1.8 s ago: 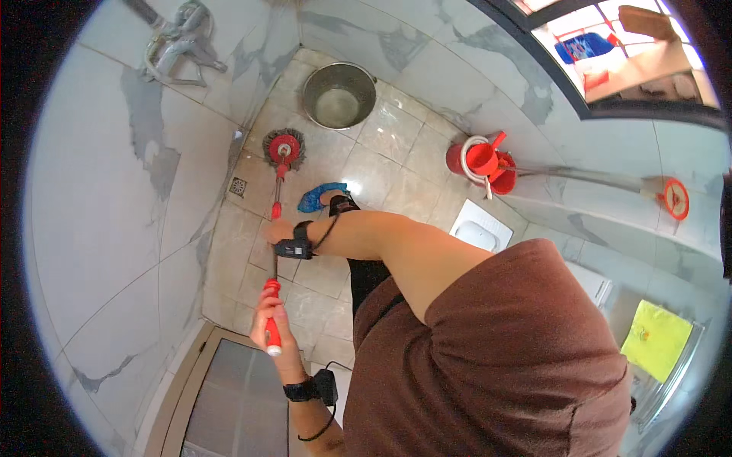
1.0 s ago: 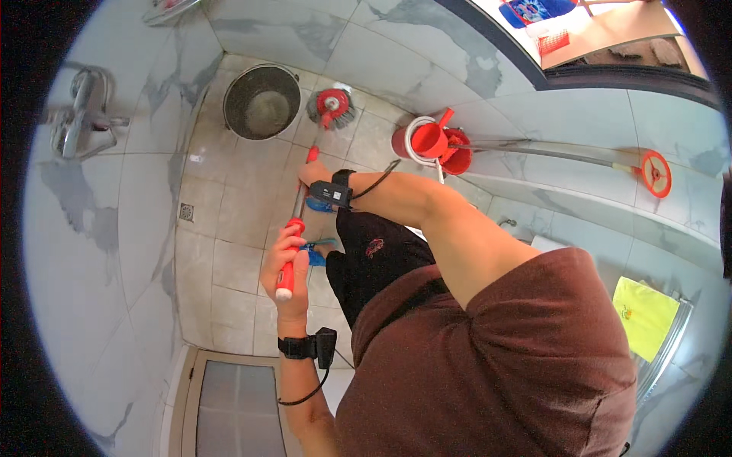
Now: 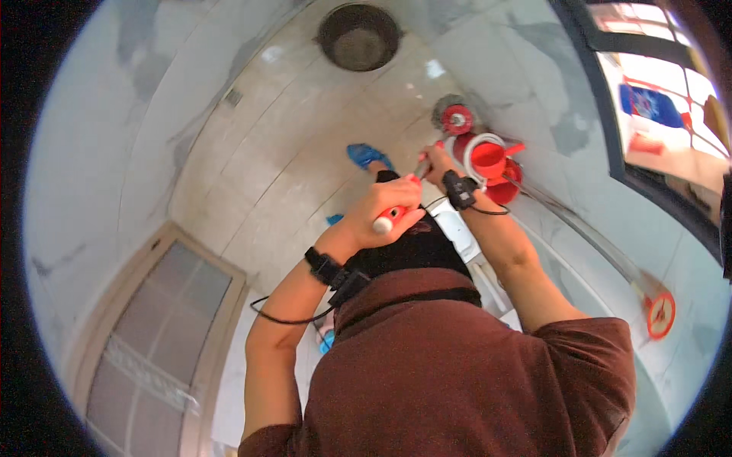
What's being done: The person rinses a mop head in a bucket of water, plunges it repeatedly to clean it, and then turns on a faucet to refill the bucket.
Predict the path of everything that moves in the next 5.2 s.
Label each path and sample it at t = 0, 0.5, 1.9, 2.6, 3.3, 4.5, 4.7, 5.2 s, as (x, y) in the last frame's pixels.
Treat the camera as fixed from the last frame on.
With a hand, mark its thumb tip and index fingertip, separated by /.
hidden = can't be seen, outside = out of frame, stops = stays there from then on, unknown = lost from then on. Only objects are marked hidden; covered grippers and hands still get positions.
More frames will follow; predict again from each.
red spin mop with steel handle: (424, 167) (377, 171) (529, 290) (443, 253) (425, 233) (477, 211) (470, 209) (442, 215)
red mop wringer bucket with scoop and brush: (488, 165) (488, 165) (488, 165) (488, 165) (496, 165) (469, 131) (469, 132) (463, 126)
left hand: (418, 212)/(411, 212) (326, 250)/(327, 252) (515, 317)/(520, 312) (476, 182)/(472, 177) (472, 142)/(468, 140) (429, 96)/(426, 93) (428, 95)/(427, 92) (421, 90)/(418, 81)
right hand: (422, 155)/(422, 161) (347, 185)/(347, 179) (497, 287)/(506, 278) (411, 301)/(408, 306) (394, 282)/(394, 288) (453, 227)/(451, 231) (450, 225)/(448, 228) (418, 259)/(417, 262)

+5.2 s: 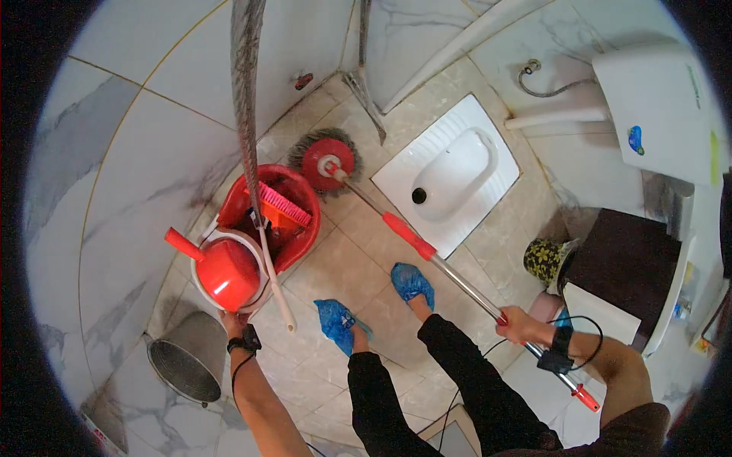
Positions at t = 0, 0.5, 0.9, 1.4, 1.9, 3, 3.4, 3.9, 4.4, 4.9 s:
red spin mop with steel handle: (426, 249) (456, 279) (442, 280) (393, 298) (388, 370) hidden outside outside outside outside
red mop wringer bucket with scoop and brush: (254, 238) (277, 186) (306, 158) (336, 139) stops
left hand: (232, 299)/(223, 296) (248, 253)/(237, 251) (272, 214)/(262, 215) (286, 244)/(276, 237) (390, 421)/(367, 397) unknown
right hand: (499, 331)/(503, 329) (541, 350)/(542, 345) (540, 350)/(536, 345) (475, 345)/(479, 341) (500, 407)/(495, 399) outside (211, 456)/outside outside outside outside

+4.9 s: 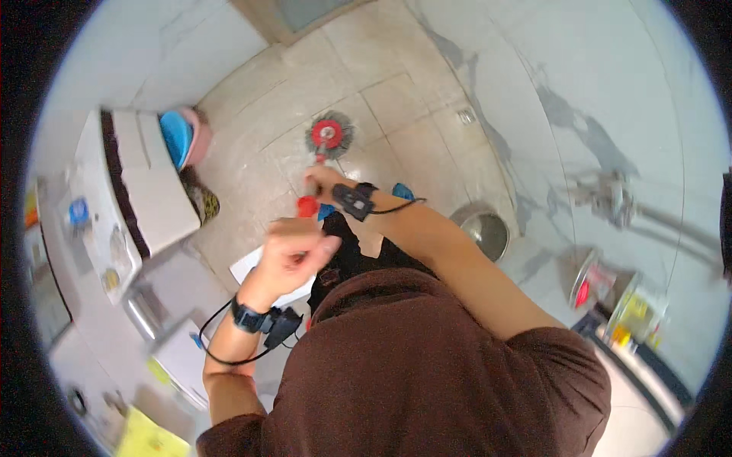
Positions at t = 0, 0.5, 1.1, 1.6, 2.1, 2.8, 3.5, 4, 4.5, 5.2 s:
red spin mop with steel handle: (320, 161) (413, 165) (370, 244) (315, 285) (341, 277) (343, 281) (375, 218) (419, 153) (409, 187) (352, 317)
left hand: (338, 242)/(314, 255) (468, 247)/(445, 259) (388, 340)/(373, 354) (346, 373)/(344, 387) (349, 366)/(346, 380) (367, 362)/(360, 374) (427, 305)/(412, 325) (483, 208)/(471, 231) (468, 259)/(463, 282) (416, 341)/(418, 351)
right hand: (308, 176)/(311, 179) (412, 179)/(412, 176) (378, 265)/(372, 259) (316, 293)/(318, 294) (337, 277)/(339, 280) (339, 279)/(346, 283) (377, 232)/(376, 229) (436, 170)/(427, 168) (415, 200)/(416, 198) (364, 296)/(362, 292)

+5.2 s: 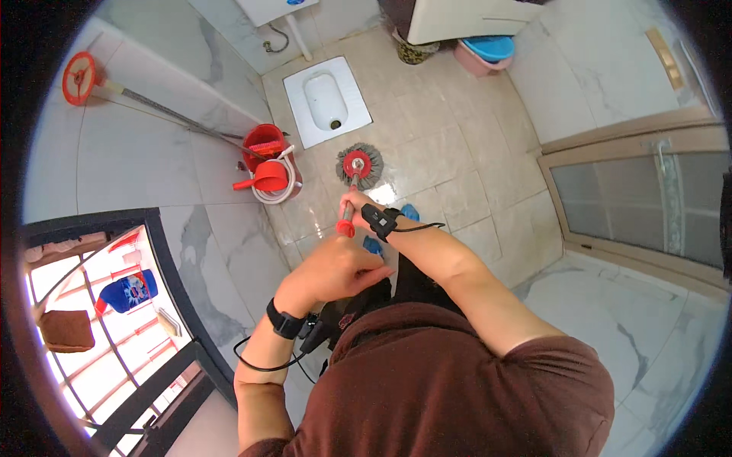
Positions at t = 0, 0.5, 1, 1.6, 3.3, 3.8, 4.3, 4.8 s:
red spin mop with steel handle: (352, 191) (348, 117) (344, 71) (341, 18) (306, 83) (353, 191) (440, 375) (405, 370)
left hand: (385, 271)/(364, 273) (403, 171)/(388, 173) (393, 106)/(374, 111) (363, 4)/(353, 12) (320, 19)/(324, 33) (496, 227)/(512, 260) unknown
right hand: (339, 202)/(346, 202) (342, 149)/(346, 149) (347, 99)/(353, 99) (351, 38)/(355, 37) (320, 114)/(324, 112) (350, 203)/(354, 200) (451, 389)/(459, 382) (402, 351)/(402, 348)

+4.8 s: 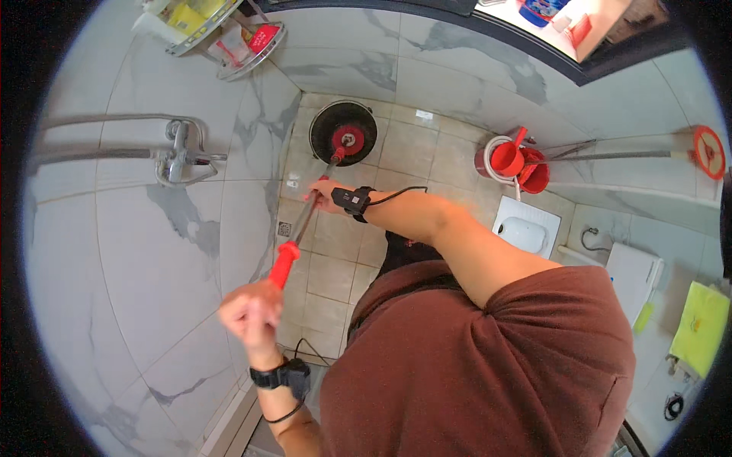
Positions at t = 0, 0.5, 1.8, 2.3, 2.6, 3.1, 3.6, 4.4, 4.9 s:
red spin mop with steel handle: (312, 202) (314, 182) (341, 233) (442, 269) (471, 278) (477, 265) (509, 285) (524, 300) (541, 286)
metal bucket: (343, 134) (343, 134) (419, 197) (471, 235) (485, 242) (499, 250) (523, 278) stops
left hand: (249, 303)/(264, 323) (272, 202)/(272, 231) (257, 241)/(256, 265) (449, 305)/(433, 317) (499, 325)/(475, 335) (490, 304)/(464, 313) (553, 354)/(524, 355) (576, 377)/(554, 373) (593, 352)/(599, 346)
right hand: (308, 187)/(311, 188) (315, 186)/(317, 187) (354, 211)/(351, 211) (433, 235)/(434, 237) (454, 241)/(455, 244) (458, 234)/(460, 236) (478, 248)/(478, 248) (485, 254)/(487, 257) (497, 247)/(497, 246)

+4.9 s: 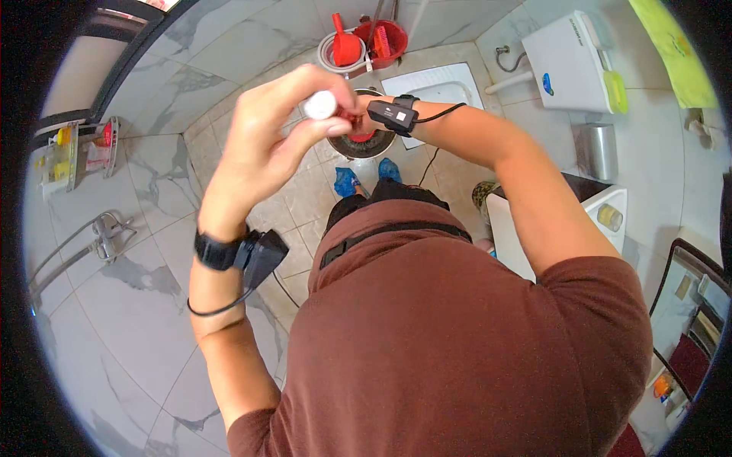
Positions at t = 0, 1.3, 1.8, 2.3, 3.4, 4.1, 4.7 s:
red spin mop with steel handle: (344, 117) (415, 69) (455, 101) (462, 125) (493, 127) (511, 125) (509, 118)
metal bucket: (361, 135) (361, 135) (361, 135) (361, 135) (427, 68) (453, 64) (457, 56)
left hand: (343, 121)/(343, 101) (408, 73)/(396, 57) (310, 137)/(305, 138) (331, 146)/(313, 146) (379, 118)/(378, 113) (402, 106)/(399, 102) (414, 102)/(409, 97)
right hand: (337, 122)/(335, 121) (363, 110)/(365, 108) (417, 102)/(419, 102) (412, 116)/(406, 118) (467, 105)/(461, 113) (484, 102)/(477, 107) (488, 100)/(483, 105)

